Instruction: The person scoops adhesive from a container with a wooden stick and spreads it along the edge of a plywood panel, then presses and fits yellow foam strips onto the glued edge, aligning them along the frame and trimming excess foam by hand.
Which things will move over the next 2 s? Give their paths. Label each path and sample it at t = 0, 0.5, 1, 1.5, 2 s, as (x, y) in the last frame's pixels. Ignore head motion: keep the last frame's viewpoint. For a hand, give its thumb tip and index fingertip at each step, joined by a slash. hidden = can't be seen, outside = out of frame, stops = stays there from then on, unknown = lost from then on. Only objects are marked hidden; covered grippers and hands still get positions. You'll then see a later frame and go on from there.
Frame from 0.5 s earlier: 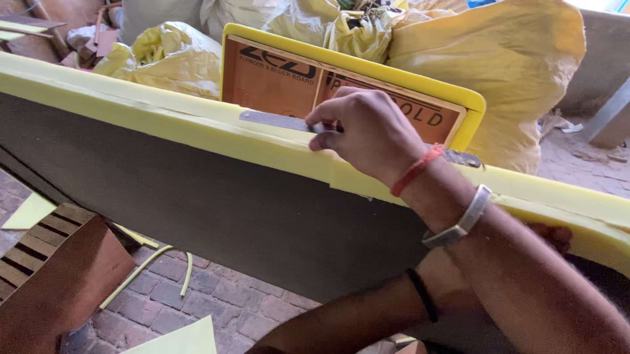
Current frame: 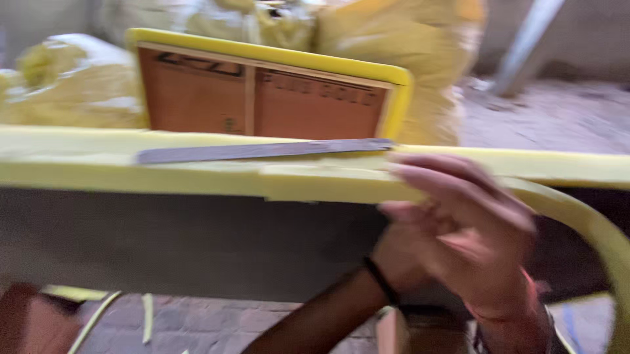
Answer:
long yellow foam strip: (541, 198) (594, 214) (606, 213) (624, 219) outside
left hand: (453, 243)/(479, 209) (477, 246)/(491, 206) (533, 217)/(509, 174) (588, 228)/(559, 185) (628, 232)/(623, 176)
right hand: (389, 192)/(395, 161) outside (628, 222)/outside (627, 229)/outside outside

